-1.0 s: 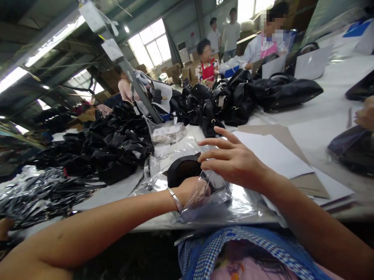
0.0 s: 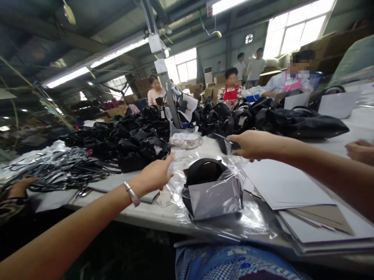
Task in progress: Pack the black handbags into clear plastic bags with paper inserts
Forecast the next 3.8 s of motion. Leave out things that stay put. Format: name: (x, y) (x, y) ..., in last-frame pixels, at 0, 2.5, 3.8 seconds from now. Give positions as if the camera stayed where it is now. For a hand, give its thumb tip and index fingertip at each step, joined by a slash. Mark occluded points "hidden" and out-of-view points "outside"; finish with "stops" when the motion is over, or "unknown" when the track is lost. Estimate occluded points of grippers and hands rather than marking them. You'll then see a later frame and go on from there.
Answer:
clear plastic bag: (209, 180) (188, 185) (204, 176)
left hand: (173, 174)/(174, 153) (171, 152)/(175, 148) (172, 149)/(172, 147)

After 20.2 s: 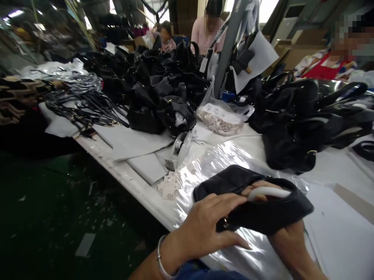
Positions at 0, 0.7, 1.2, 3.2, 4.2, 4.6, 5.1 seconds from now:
black handbag: (248, 201) (240, 187) (264, 213) hidden (257, 224) (290, 205) (265, 262)
white foam strip: (268, 191) (259, 177) (276, 180) hidden hidden hidden outside
brown cardboard insert sheet: hidden hidden hidden outside hidden (261, 274) outside
left hand: (255, 254)/(246, 199) (256, 214)/(247, 175) (284, 195)/(266, 182) unknown
right hand: (258, 196)/(254, 190) (258, 210)/(245, 204) (302, 237)/(284, 220) outside outside outside/(278, 270) outside/(311, 275)

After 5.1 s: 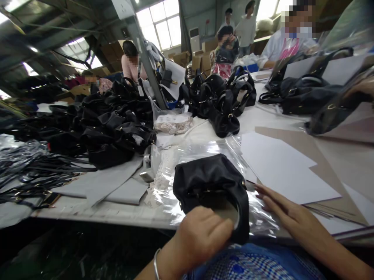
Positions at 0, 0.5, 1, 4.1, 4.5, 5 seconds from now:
black handbag: (209, 189) (213, 206) (212, 200) (212, 197) (210, 200) (216, 211)
white foam strip: (234, 204) (237, 269) (224, 251) hidden hidden hidden
clear plastic bag: (207, 167) (207, 167) (207, 167) (197, 154) (201, 156) (193, 153)
left hand: (234, 233)/(232, 227) (172, 192)/(178, 190) (174, 186)/(179, 184) (194, 153)/(197, 147) (193, 154)/(193, 149) (190, 161)/(195, 163)
right hand: (260, 199)/(254, 185) (232, 178)/(226, 174) (238, 182)/(230, 178) (243, 196)/(236, 188) (246, 198)/(238, 189) (247, 193)/(240, 186)

